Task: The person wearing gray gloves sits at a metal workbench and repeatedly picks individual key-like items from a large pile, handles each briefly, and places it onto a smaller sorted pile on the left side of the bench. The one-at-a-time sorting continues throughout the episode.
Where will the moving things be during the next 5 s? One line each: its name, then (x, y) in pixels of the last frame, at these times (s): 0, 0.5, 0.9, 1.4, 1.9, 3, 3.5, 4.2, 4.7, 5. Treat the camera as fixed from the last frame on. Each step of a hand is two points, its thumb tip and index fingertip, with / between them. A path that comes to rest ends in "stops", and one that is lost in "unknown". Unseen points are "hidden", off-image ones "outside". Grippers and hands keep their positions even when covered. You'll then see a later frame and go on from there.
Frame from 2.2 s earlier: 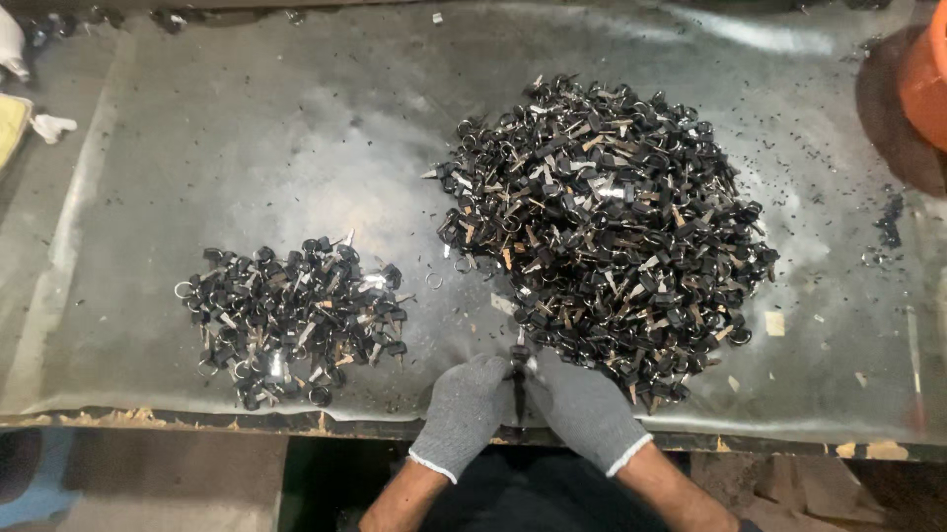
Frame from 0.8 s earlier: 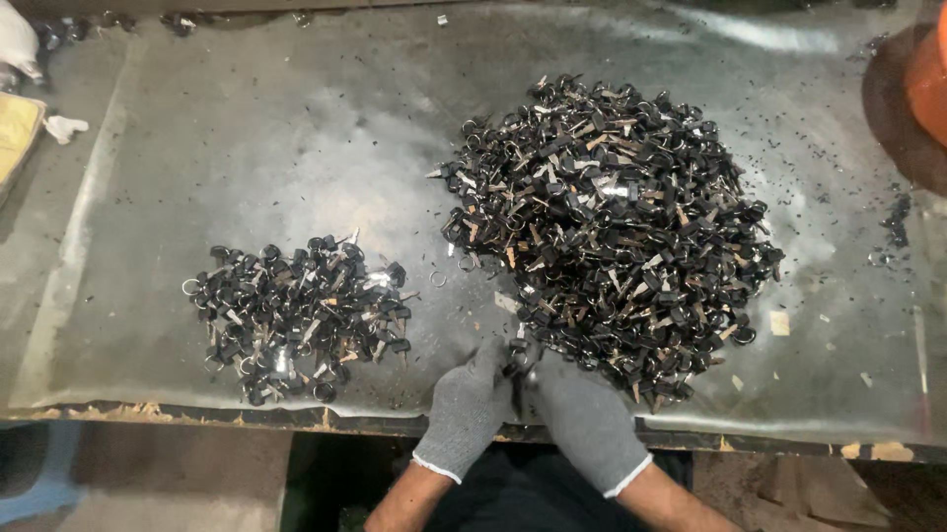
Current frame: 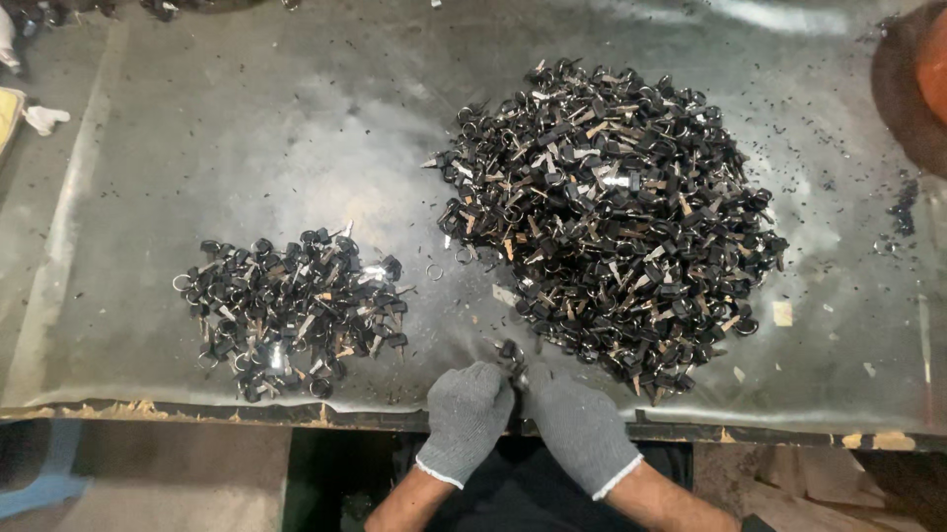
black-headed keys on a ring: (509, 355) (474, 333) hidden hidden hidden hidden hidden hidden hidden hidden
black-headed keys on a ring: hidden hidden hidden (521, 299) (503, 342) (529, 348) (520, 353) (522, 347) (524, 348) (527, 353)
small metal trimming blade: (522, 380) (530, 370) (534, 384) (543, 387) (538, 387) (534, 368) hidden hidden hidden (538, 376)
left hand: (504, 386)/(498, 387) (466, 347)/(457, 357) (524, 299)/(527, 284) (518, 302)/(529, 289) (485, 344)/(473, 314) (511, 370)/(508, 361) (509, 368)/(506, 357) (504, 368)/(508, 359) (510, 376)/(509, 370) (510, 380)/(513, 360)
right hand: (541, 391)/(543, 376) (534, 385)/(543, 379) (538, 397)/(546, 378) (540, 404)/(550, 383) (534, 403)/(549, 388) (529, 385)/(542, 366) (547, 380)/(538, 345) (540, 377)/(541, 348) (539, 368)/(542, 353) (554, 381)/(547, 351)

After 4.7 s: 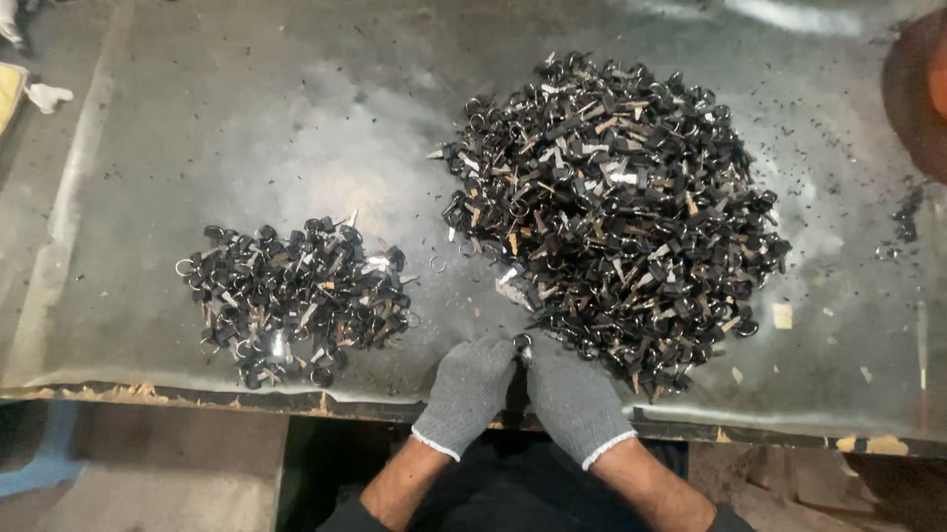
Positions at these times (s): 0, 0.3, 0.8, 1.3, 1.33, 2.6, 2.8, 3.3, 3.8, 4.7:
black-headed keys on a ring: (522, 346) (525, 350) (519, 341) (518, 340) (521, 341) (524, 348) (509, 335) (514, 329) (524, 334) (524, 336)
small metal trimming blade: hidden (534, 373) (536, 356) (539, 341) (531, 352) (518, 385) (546, 358) (540, 349) (528, 346) (526, 369)
left hand: (507, 372)/(507, 366) (508, 375)/(511, 357) (501, 366)/(494, 322) (503, 367)/(503, 346) (502, 368)/(502, 351) (525, 353)/(530, 337) (514, 349)/(504, 331) (491, 355)/(505, 342) (505, 358)/(507, 348) (502, 366)/(495, 359)
right hand: (536, 365)/(539, 351) (549, 378)/(544, 349) (542, 373)/(541, 348) (533, 360)/(543, 337) (533, 367)/(543, 342) (524, 400)/(537, 388) (547, 378)/(561, 362) (531, 366)/(528, 323) (537, 359)/(552, 352) (548, 383)/(546, 372)

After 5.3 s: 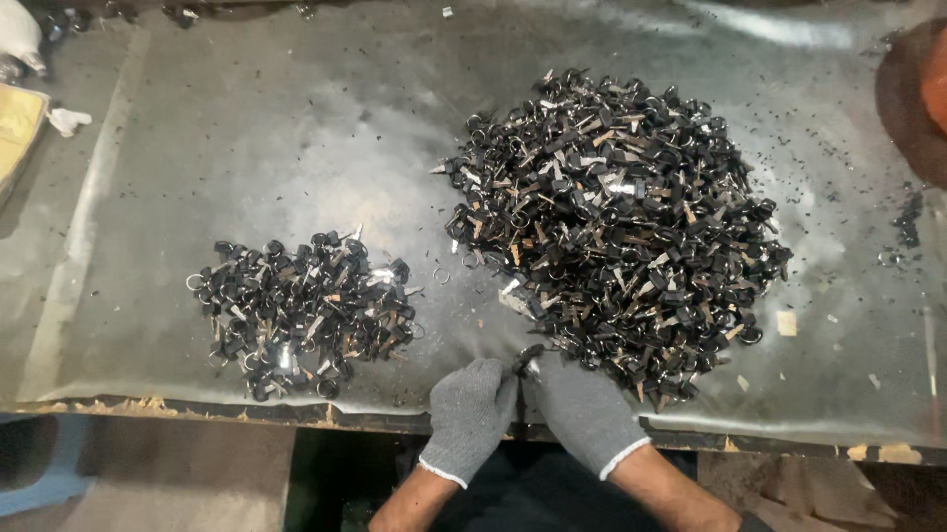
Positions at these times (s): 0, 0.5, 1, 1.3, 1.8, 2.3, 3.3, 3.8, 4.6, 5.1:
black-headed keys on a ring: hidden hidden (545, 331) (541, 352) (541, 346) (537, 346) (529, 356) stops
small metal trimming blade: (534, 368) (530, 386) (541, 398) (559, 370) (541, 366) (541, 363) (559, 377) (542, 369) stops
left hand: (511, 380)/(505, 378) (457, 327)/(449, 314) (555, 343)/(546, 325) (537, 369)/(538, 352) (514, 371)/(523, 359) (517, 374)/(520, 368) (524, 373)/(516, 344) (520, 368)/(515, 364) (513, 377)/(513, 370) (517, 379)/(518, 363)
right hand: (536, 386)/(547, 372) (540, 405)/(546, 395) (552, 418)/(558, 399) (560, 396)/(569, 378) (550, 384)/(559, 375) (556, 380)/(561, 367) (557, 393)/(569, 372) (561, 385)/(561, 372) (539, 390)/(547, 365) (548, 385)/(558, 376)

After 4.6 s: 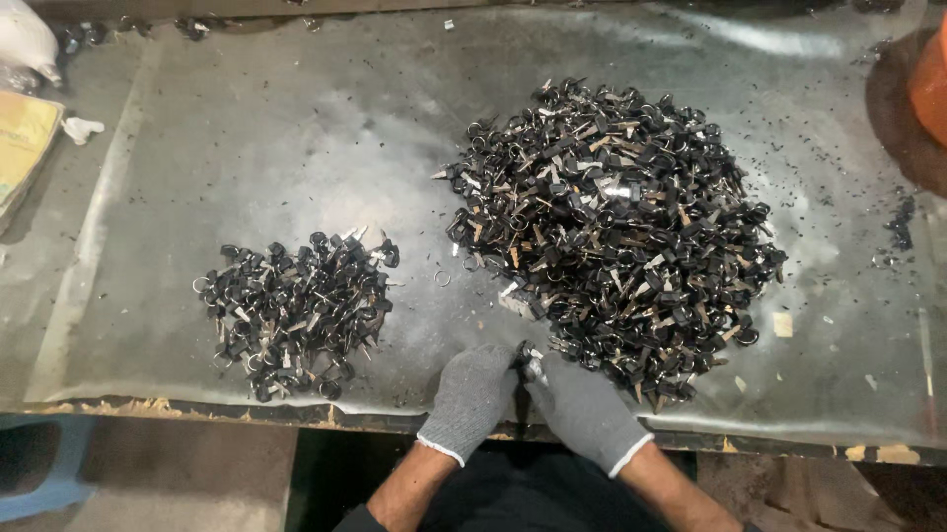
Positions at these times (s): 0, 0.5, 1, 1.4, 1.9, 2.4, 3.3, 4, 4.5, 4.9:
left hand: (510, 375)/(511, 368) (514, 376)/(515, 361) (513, 379)/(513, 366) (517, 376)/(516, 362) (511, 372)/(513, 359) (507, 367)/(510, 358) (508, 373)/(510, 363) (506, 375)/(508, 342) (512, 382)/(503, 385) (509, 377)/(503, 381)
right hand: (535, 387)/(543, 363) (543, 382)/(554, 374) (537, 381)/(543, 353) (540, 382)/(548, 349) (529, 381)/(536, 358) (543, 368)/(551, 352) (536, 372)/(530, 322) (532, 376)/(538, 347) (548, 382)/(545, 373) (541, 375)/(546, 367)

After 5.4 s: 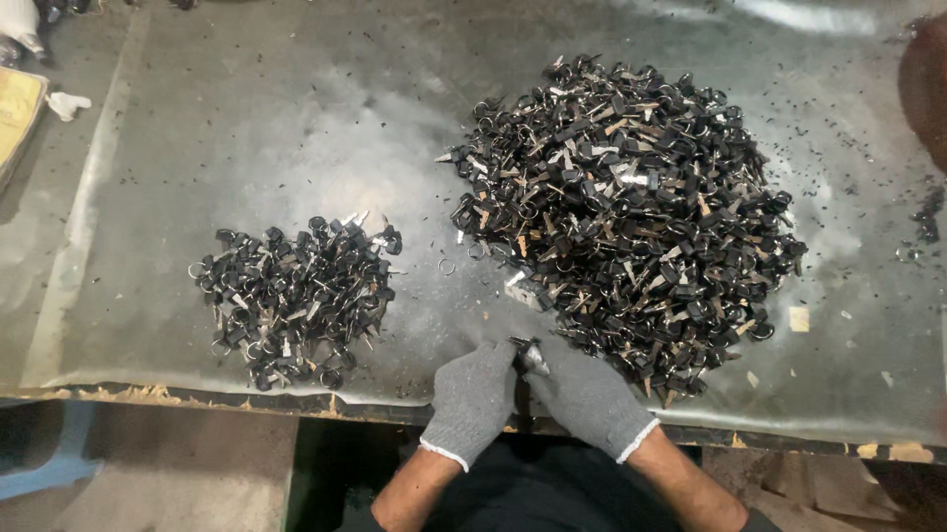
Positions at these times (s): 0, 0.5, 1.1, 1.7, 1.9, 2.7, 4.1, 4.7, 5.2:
black-headed keys on a ring: (522, 347) (529, 341) (529, 339) hidden hidden (397, 297) stops
black-headed keys on a ring: hidden hidden hidden hidden (542, 306) (560, 370) (536, 346) stops
small metal trimming blade: (536, 358) (551, 338) (550, 355) (547, 363) (561, 358) (591, 371) hidden hidden hidden
left hand: (508, 365)/(510, 358) (509, 371)/(506, 352) (504, 369)/(504, 353) (448, 320)/(444, 303) (527, 319)/(533, 292) (547, 388)/(548, 375) (514, 362)/(519, 353) (518, 367)/(522, 356) (519, 369)/(522, 355)
right hand: (530, 374)/(537, 356) (523, 358)/(552, 314) (533, 362)/(549, 327) (540, 386)/(554, 345) (550, 379)/(565, 348) (566, 394)/(578, 371) (555, 372)/(557, 365) stops

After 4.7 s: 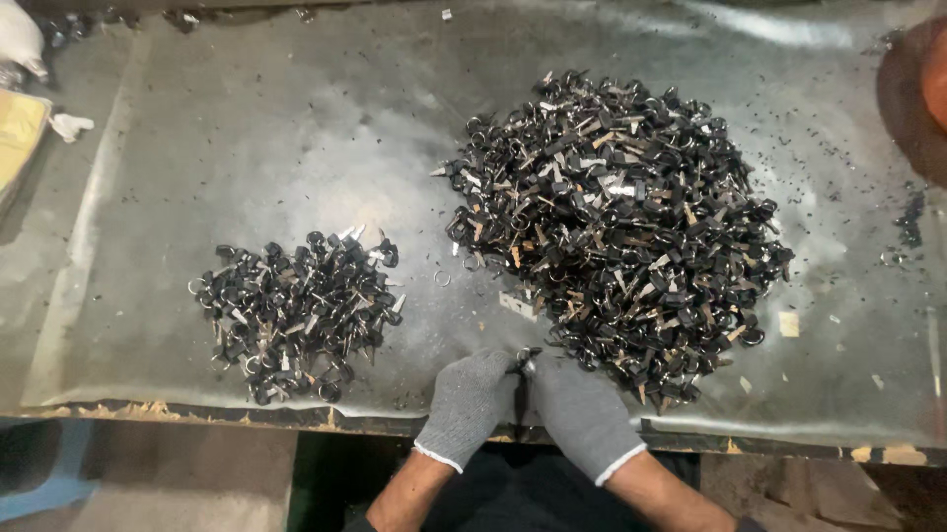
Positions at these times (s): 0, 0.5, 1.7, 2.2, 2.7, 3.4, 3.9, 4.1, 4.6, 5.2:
small metal trimming blade: hidden hidden (530, 386) (534, 381) (529, 358) (540, 366) (533, 361) (528, 357) (528, 363) (528, 371)
left hand: (510, 378)/(514, 367) (512, 381)/(514, 367) (515, 390)/(507, 390) (522, 361)/(532, 348) (511, 362)/(511, 353) (505, 372)/(506, 353) (507, 368)/(510, 355) (508, 369)/(509, 362) (508, 370)/(511, 363) (502, 378)/(517, 348)
right hand: (543, 382)/(548, 371) (544, 386)/(544, 377) (535, 396)/(536, 353) (540, 401)/(552, 389) (536, 376)/(541, 361) (537, 381)/(537, 353) (542, 383)/(546, 367) (546, 374)/(547, 362) (550, 379)/(555, 361) (546, 383)/(545, 339)

